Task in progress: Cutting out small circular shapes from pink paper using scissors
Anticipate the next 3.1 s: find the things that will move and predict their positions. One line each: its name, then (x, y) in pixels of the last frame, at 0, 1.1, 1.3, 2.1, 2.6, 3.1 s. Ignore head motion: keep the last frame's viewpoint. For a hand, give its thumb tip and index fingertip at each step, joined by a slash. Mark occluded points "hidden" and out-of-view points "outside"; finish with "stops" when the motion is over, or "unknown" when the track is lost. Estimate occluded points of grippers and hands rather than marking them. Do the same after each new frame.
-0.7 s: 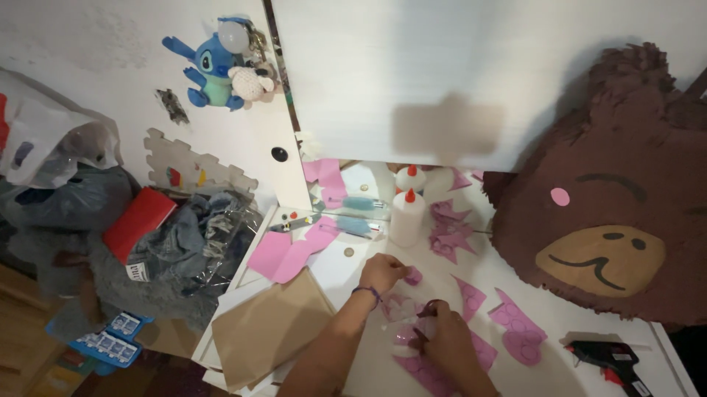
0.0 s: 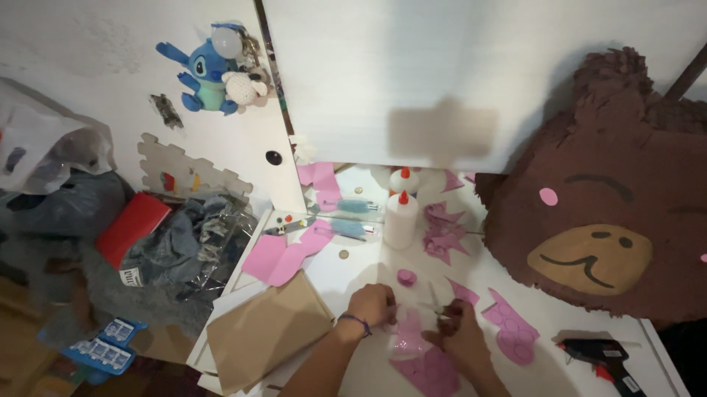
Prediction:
scissors with dark red handles: (440, 310) (512, 306) (505, 300) (539, 306) (478, 332) (478, 324)
pink paper piece with drawn circles: (409, 333) (453, 307) (457, 310) (464, 282) (440, 275) (451, 284)
left hand: (390, 312)/(391, 308) (414, 305)/(422, 283) (455, 320)/(448, 290) (468, 309)/(468, 305) (441, 283)/(435, 290) (458, 297)/(447, 309)
right hand: (422, 334)/(450, 306) (478, 305)/(507, 296) (463, 312)/(494, 292) (513, 304)/(520, 307) (451, 358)/(458, 364) (456, 342)/(456, 353)

